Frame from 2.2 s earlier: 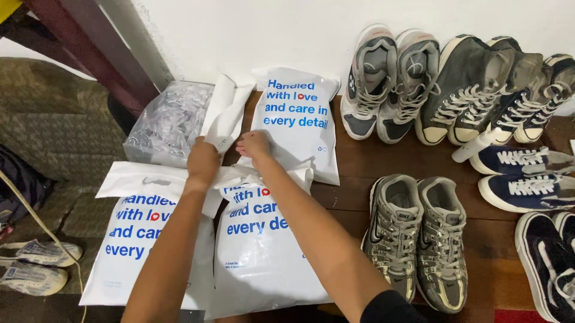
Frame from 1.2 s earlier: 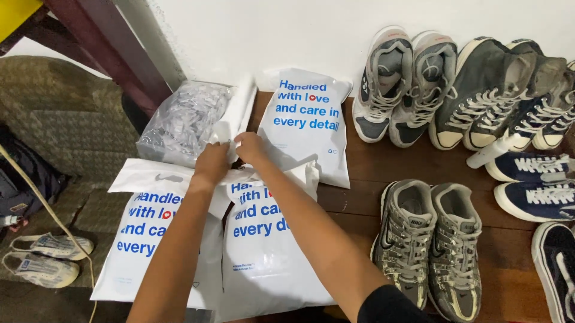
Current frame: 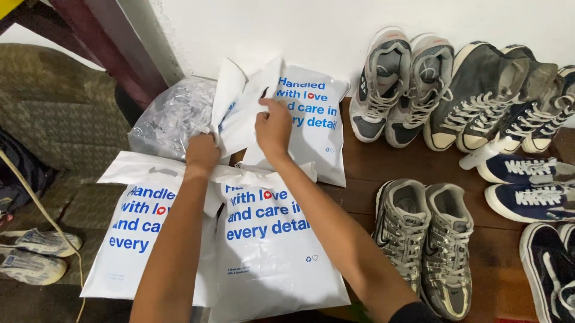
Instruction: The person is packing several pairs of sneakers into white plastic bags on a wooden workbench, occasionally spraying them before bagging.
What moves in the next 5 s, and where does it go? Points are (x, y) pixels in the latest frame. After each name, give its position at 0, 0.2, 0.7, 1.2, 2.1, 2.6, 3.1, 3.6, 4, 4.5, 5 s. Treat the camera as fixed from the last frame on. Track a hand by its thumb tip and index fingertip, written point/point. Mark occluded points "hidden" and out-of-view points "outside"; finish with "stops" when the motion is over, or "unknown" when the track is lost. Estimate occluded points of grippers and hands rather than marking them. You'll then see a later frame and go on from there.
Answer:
white printed plastic bag: (244, 106) (256, 100) (341, 89) (439, 137) (533, 161) (548, 204) outside (382, 210) (316, 218) (303, 226) (312, 220)
filled white printed plastic bag: (274, 238) (274, 238) (274, 238) (274, 238) (286, 253) (287, 266) outside stops
clear bag of small sachets: (175, 118) (175, 118) (175, 118) (177, 115) (194, 118) stops
left hand: (216, 145)/(211, 142) (224, 144)/(212, 139) (226, 124)/(234, 136) (194, 142)/(196, 140) (302, 212)/(280, 180) (298, 219)/(286, 186) (384, 255)/(400, 265) (246, 207)/(238, 189) (230, 215)/(213, 198) (373, 229)/(367, 206) (354, 230)/(361, 216)
right hand: (265, 113)/(261, 101) (290, 97)/(284, 83) (437, 47)/(417, 31) outside/(567, 74) outside outside outside (545, 240)/(538, 216) (403, 265)/(415, 241) (388, 266)/(402, 262) (433, 256)/(421, 239)

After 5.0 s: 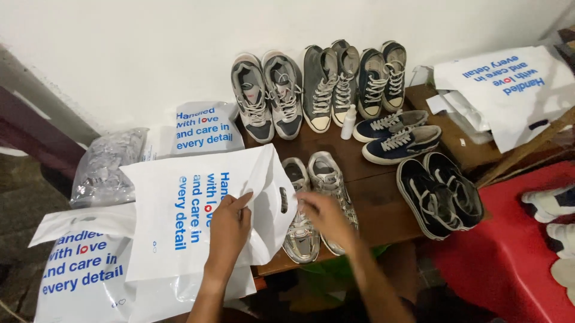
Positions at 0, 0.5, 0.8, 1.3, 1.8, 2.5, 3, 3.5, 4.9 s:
white printed plastic bag: (205, 211) (195, 215) (197, 215) (206, 219) (207, 217) (219, 219) (223, 213) (229, 210) (236, 194)
pair of silver Nike sneakers: (316, 205) (318, 209) (328, 205) (339, 199) (345, 198) (357, 196) (356, 199) (351, 205) (344, 210)
left hand: (243, 208)/(249, 197) (223, 213)/(230, 197) (225, 212)/(232, 196) (242, 209)/(247, 193) (258, 198)/(256, 191) (294, 194)/(289, 194) (298, 205)/(291, 195) (309, 209)/(303, 198) (300, 245)/(305, 255)
right hand: (303, 207)/(292, 197) (318, 163)/(300, 174) (338, 170)/(328, 173) (374, 178)/(370, 176) (371, 187)/(364, 177) (381, 189)/(375, 177) (375, 194)/(370, 185) (366, 199)/(360, 191) (350, 210)/(356, 208)

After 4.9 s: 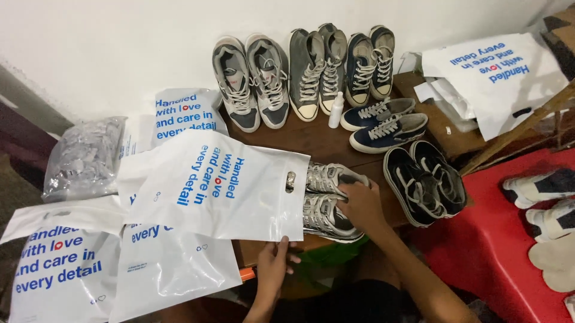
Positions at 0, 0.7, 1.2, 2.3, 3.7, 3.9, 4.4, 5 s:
white printed plastic bag: (220, 187) (214, 201) (224, 167) (221, 163) (275, 158) (276, 158) (279, 159) (281, 161)
pair of silver Nike sneakers: (331, 201) (326, 199) (313, 206) (300, 214) (294, 210) (293, 211) (293, 207) (293, 218)
left hand: (286, 237)/(292, 247) (284, 242)/(289, 250) (266, 220)/(256, 216) (257, 231)/(255, 226) (250, 206)/(252, 203) (247, 206)/(247, 200) (246, 203)/(242, 203) (245, 199)/(245, 201)
right hand: (337, 201)/(342, 199) (332, 200)/(335, 199) (315, 208)/(320, 200) (305, 162)/(296, 159) (335, 184)/(327, 176) (327, 182)/(325, 173) (329, 179)/(329, 170) (328, 182)/(326, 182)

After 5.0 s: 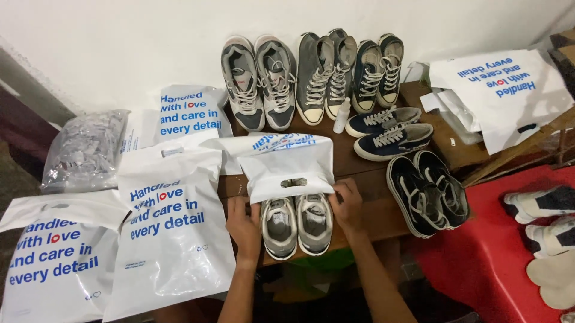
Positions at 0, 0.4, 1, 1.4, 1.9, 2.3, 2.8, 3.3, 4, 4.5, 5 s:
white printed plastic bag: (287, 164) (286, 163) (287, 183) (286, 173) (285, 152) (284, 154) (286, 146) (287, 146) (289, 155) (282, 154) (275, 155)
pair of silver Nike sneakers: (296, 223) (294, 220) (294, 158) (291, 134) (288, 117) (282, 120) (298, 195) (301, 200) (294, 209) (288, 201) (274, 203)
left hand: (249, 201)/(250, 203) (250, 209)/(247, 203) (246, 172)/(241, 169) (243, 149)/(241, 147) (239, 129)/(237, 126) (238, 127)/(235, 128) (256, 195)/(254, 193) (264, 181)/(264, 180) (256, 208)/(250, 193) (260, 210)/(258, 207) (320, 186)/(326, 171)
right hand: (333, 187)/(331, 188) (332, 189)/(328, 180) (340, 168)/(344, 167) (331, 150)/(339, 153) (334, 126)/(333, 125) (321, 123)/(325, 136) (337, 178)/(330, 164) (333, 172)/(331, 172) (284, 234)/(287, 211) (290, 220)/(292, 206) (289, 219)/(290, 208)

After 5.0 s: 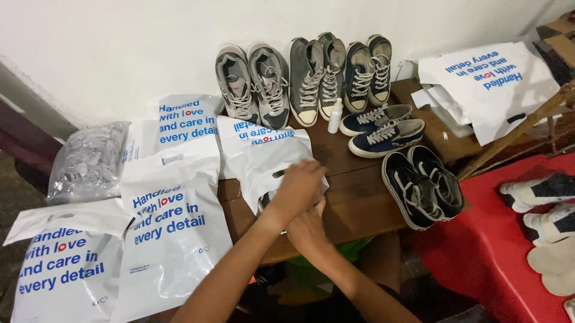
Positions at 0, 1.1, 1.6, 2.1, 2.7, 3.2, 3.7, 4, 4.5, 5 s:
white printed plastic bag: (270, 157) (296, 154) (297, 154) (294, 172) (278, 117) (273, 93) (272, 86) (270, 84) (289, 191) (290, 218)
pair of silver Nike sneakers: (271, 205) (285, 196) (301, 196) (293, 154) (273, 73) (269, 54) hidden hidden hidden hidden
left hand: (315, 185)/(320, 170) (346, 197)/(343, 202) (267, 200)/(260, 185) (248, 158)/(244, 170) (210, 86)/(208, 98) (198, 66)/(212, 81) (198, 36)/(205, 51) (189, 47)/(209, 70) (229, 233)/(245, 240) unknown
right hand: (287, 219)/(287, 208) (278, 214)/(285, 195) (336, 196)/(336, 171) (337, 147)/(338, 151) (328, 66)/(333, 73) (330, 41)/(341, 50) (329, 20)/(333, 20) (338, 26)/(354, 40) (368, 212)/(347, 186) (367, 243)/(355, 217)

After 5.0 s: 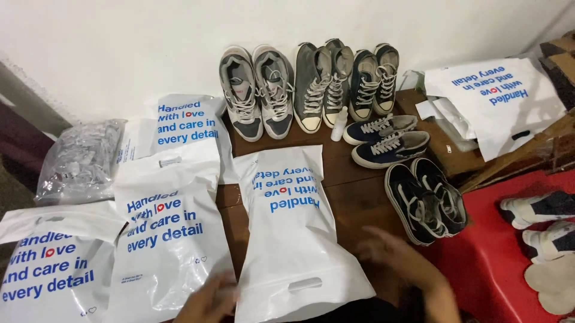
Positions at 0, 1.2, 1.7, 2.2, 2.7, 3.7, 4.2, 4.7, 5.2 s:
white printed plastic bag: (292, 229) (321, 214) (318, 196) (310, 198) (309, 207) (303, 209) stops
right hand: (372, 260)/(359, 231) (342, 309)/(350, 284) (353, 218)/(352, 209) (363, 183)/(367, 188) (348, 176)/(351, 176) (378, 170)/(376, 173) (314, 133)/(320, 109) (290, 142)/(298, 122) (297, 143)/(302, 134)

